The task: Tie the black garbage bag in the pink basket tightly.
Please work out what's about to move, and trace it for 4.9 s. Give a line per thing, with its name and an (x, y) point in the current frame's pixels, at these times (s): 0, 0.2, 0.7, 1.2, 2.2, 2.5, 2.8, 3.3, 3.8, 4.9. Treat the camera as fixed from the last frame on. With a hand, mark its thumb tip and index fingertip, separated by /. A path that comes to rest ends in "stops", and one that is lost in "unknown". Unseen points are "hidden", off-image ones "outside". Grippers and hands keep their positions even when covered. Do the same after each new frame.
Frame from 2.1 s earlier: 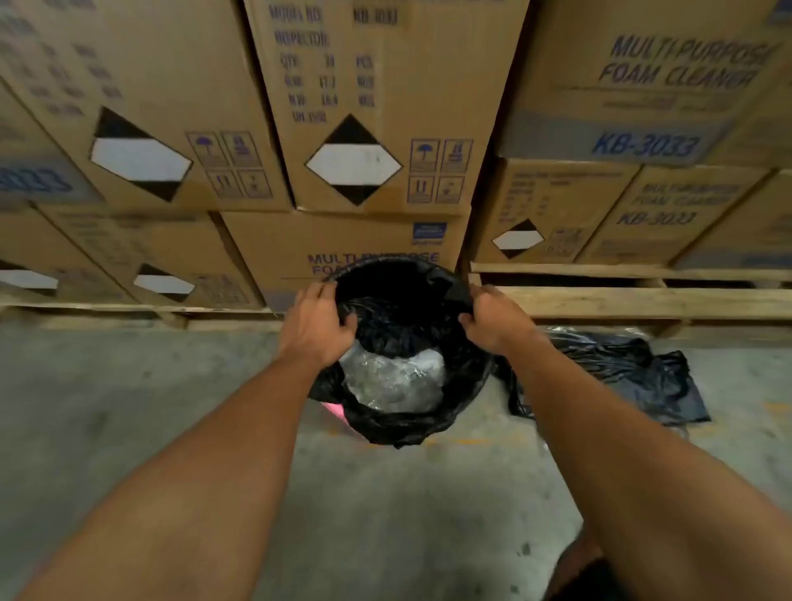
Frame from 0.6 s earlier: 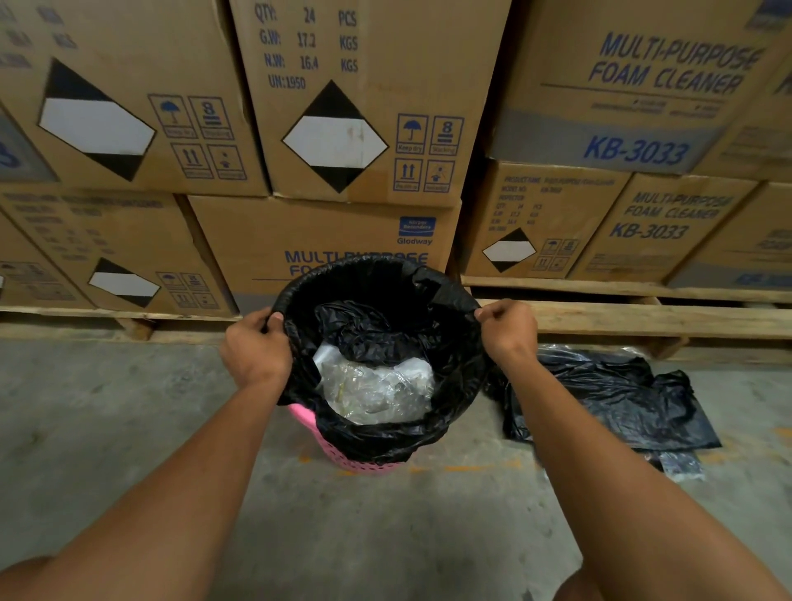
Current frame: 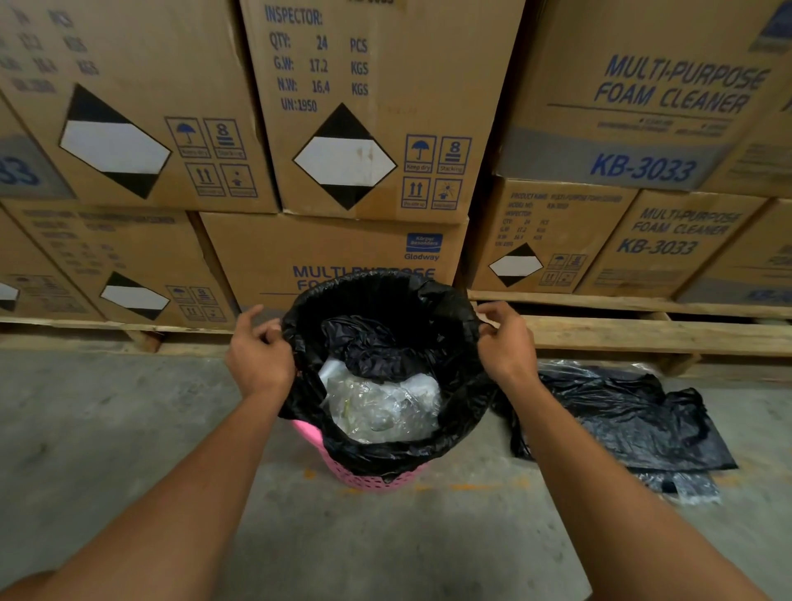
left hand: (269, 327)/(261, 311) (278, 321)/(279, 336) (291, 322)/(282, 336) (283, 326)/(262, 304) (322, 243)/(323, 241) (337, 242)/(342, 230) (368, 264)/(372, 243) (367, 253)/(361, 230) (396, 267)/(406, 262) (405, 281)/(408, 277)
right hand: (488, 330)/(481, 308) (477, 332)/(491, 332) (479, 307)/(478, 299) (468, 291)/(473, 272) (479, 244)/(473, 254) (463, 213)/(452, 224) (432, 242)/(431, 224) (422, 248)/(424, 193) (408, 265)/(406, 257) (414, 284)/(407, 280)

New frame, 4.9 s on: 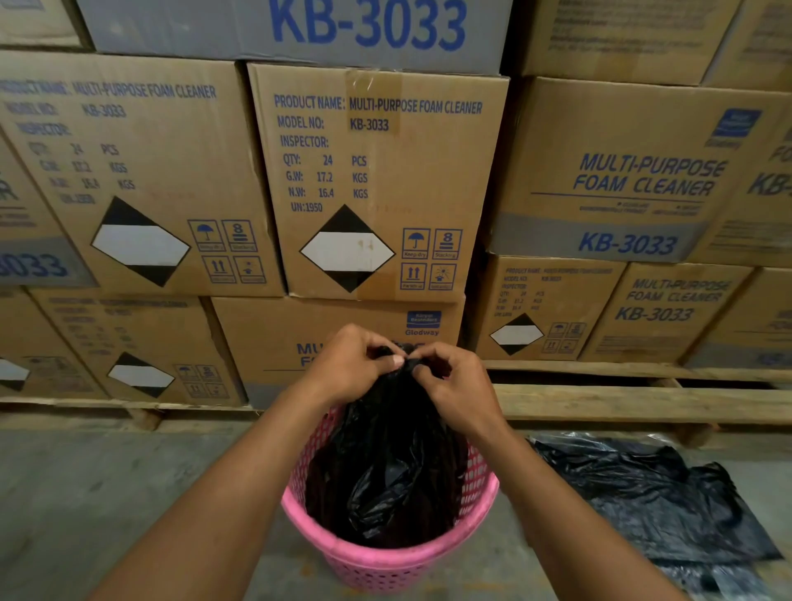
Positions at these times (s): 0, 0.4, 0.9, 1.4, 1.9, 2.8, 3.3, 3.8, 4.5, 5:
left hand: (405, 362)/(408, 358) (394, 363)/(399, 372) (368, 367)/(375, 366) (368, 367)/(368, 362) (373, 359)/(381, 360) (361, 389)/(368, 385) (380, 399)/(380, 383) (387, 402)/(395, 384) (387, 391)/(386, 381) (390, 397)/(387, 396)
right hand: (414, 366)/(406, 362) (416, 365)/(407, 353) (410, 371)/(412, 374) (414, 388)/(412, 383) (413, 379)/(415, 383) (422, 403)/(424, 403) (392, 399)/(409, 396) (393, 401)/(383, 384) (391, 406)/(394, 389) (398, 411)/(393, 404)

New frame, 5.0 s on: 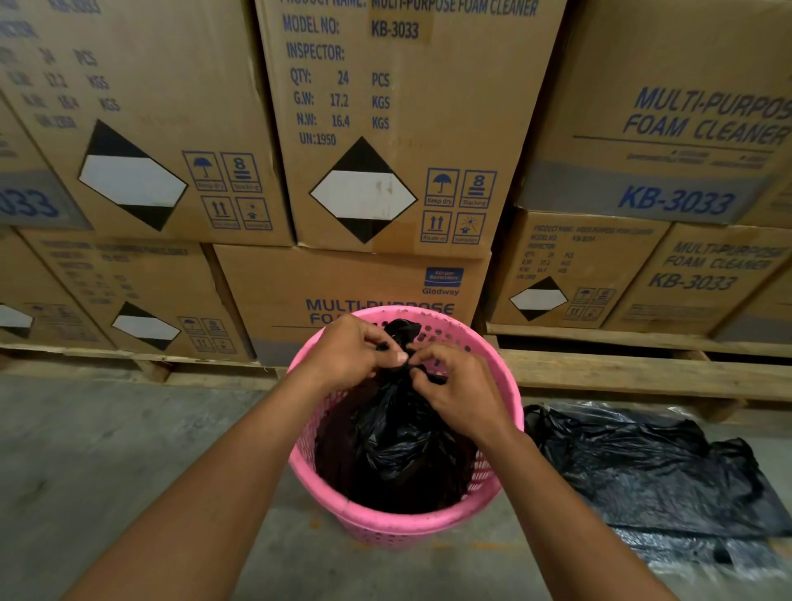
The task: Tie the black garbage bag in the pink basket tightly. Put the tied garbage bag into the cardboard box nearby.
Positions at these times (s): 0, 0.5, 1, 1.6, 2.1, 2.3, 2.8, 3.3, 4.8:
left hand: (405, 358)/(403, 357) (398, 353)/(404, 358) (399, 348)/(404, 343) (366, 389)/(369, 388) (383, 357)/(390, 348) (384, 354)/(386, 344) (298, 392)/(284, 362) (296, 390)/(290, 357) unknown
right hand: (414, 373)/(409, 366) (417, 347)/(409, 339) (415, 345)/(414, 346) (450, 405)/(449, 404) (395, 362)/(400, 359) (394, 367)/(398, 352) (391, 359)/(392, 341) (401, 335)/(399, 318) unknown

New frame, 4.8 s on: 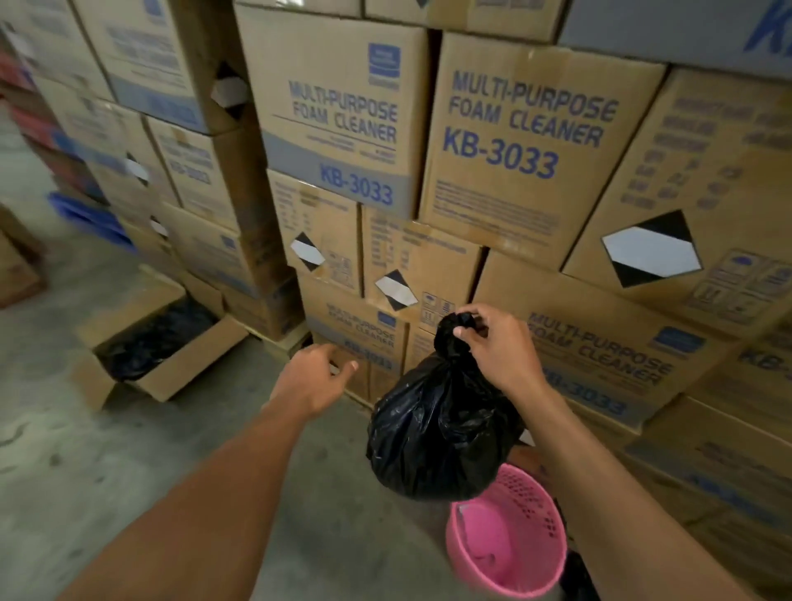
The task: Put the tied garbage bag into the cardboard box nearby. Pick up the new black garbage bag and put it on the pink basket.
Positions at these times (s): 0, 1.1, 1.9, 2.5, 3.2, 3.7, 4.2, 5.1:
filled black garbage bag: (443, 421) (100, 256) (120, 262) (119, 273) (95, 250) hidden hidden hidden
left hand: (359, 360)/(340, 351) (50, 290)/(38, 289) (114, 299)/(99, 295) (115, 310)/(104, 306) (150, 214)/(163, 206) (220, 238)/(250, 233) (372, 435)/(410, 414) outside
right hand: (456, 326)/(455, 314) (122, 220)/(123, 217) (137, 252)/(134, 250) (145, 266)/(141, 260) (161, 212)/(183, 215) (230, 271)/(260, 279) (381, 517)/(421, 557) outside

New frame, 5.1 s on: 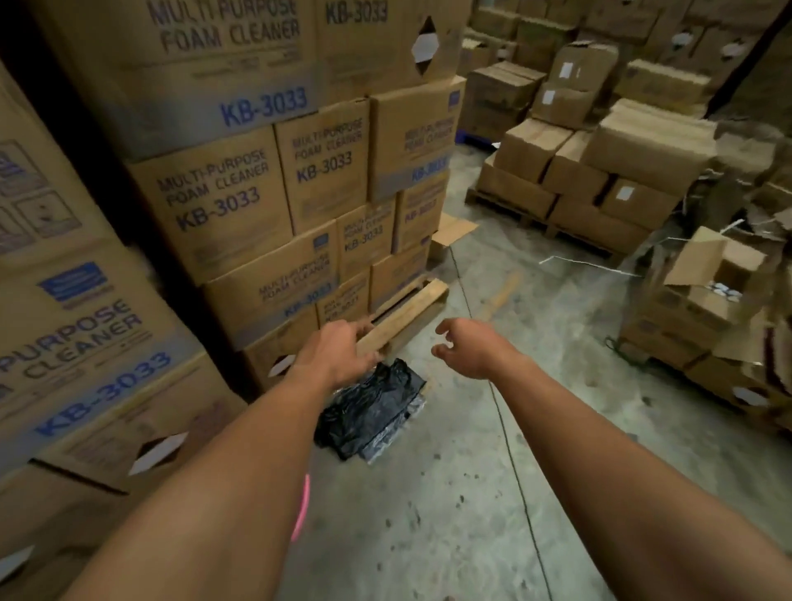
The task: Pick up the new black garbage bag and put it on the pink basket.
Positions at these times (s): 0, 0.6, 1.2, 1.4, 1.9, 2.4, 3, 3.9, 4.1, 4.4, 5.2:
empty black garbage bag: (369, 406) (369, 406) (377, 398) (373, 406) (369, 407) (366, 399) (348, 379) (272, 402) (242, 435) (217, 478) (234, 493)
left hand: (382, 352)/(365, 328) (384, 333)/(366, 330) (373, 394)/(355, 387) (370, 404)/(352, 392) (362, 411)/(350, 400) (354, 401)/(352, 400) (335, 378)/(338, 373) (233, 429)/(226, 417) (207, 466)/(201, 454) (174, 507)/(179, 493) (193, 517)/(196, 506)
right hand: (435, 344)/(442, 329) (428, 315)/(423, 312) (395, 373)/(390, 367) (390, 385)/(382, 377) (386, 392)/(384, 388) (378, 378)/(375, 377) (362, 355)/(358, 356) (274, 371)/(271, 372) (246, 397)/(240, 398) (220, 428)/(212, 431) (238, 466)/(233, 469)

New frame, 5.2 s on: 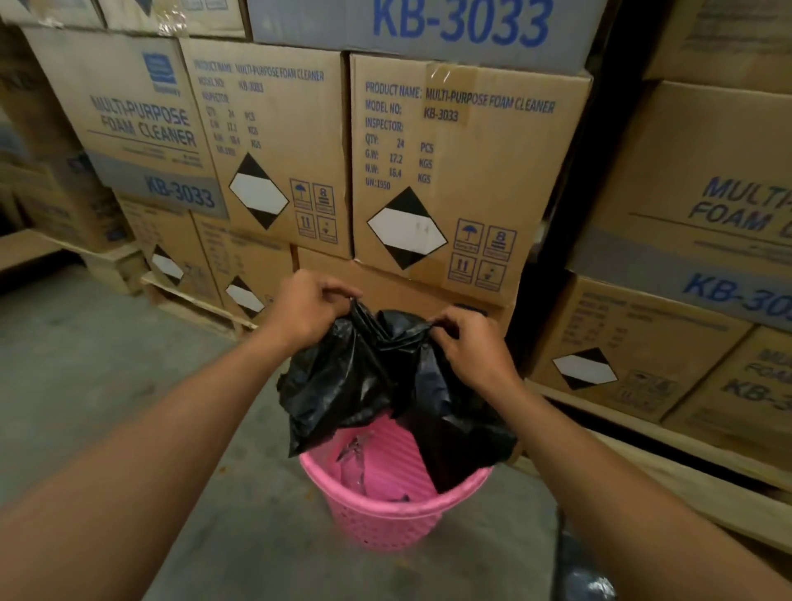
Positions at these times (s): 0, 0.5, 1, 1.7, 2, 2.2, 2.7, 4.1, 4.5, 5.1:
empty black garbage bag: (396, 378) (410, 378) (400, 406) (396, 406) (392, 398) (401, 402) (417, 400) (401, 396) (401, 403) (407, 392)
left hand: (348, 303)/(361, 297) (364, 308)/(370, 304) (378, 334)/(376, 326) (351, 378)/(355, 369) (363, 372)/(359, 372) (369, 373)/(368, 368) (382, 388)/(389, 369) (358, 347)/(358, 336) (359, 353)/(372, 334) (355, 360)/(369, 327)
right hand: (434, 329)/(426, 327) (454, 324)/(451, 326) (442, 370)/(435, 362) (437, 375)/(434, 370) (433, 357)/(429, 355) (444, 366)/(435, 354) (451, 361)/(446, 352) (443, 356)/(444, 364) (440, 385)/(429, 365) (451, 352)/(436, 342)

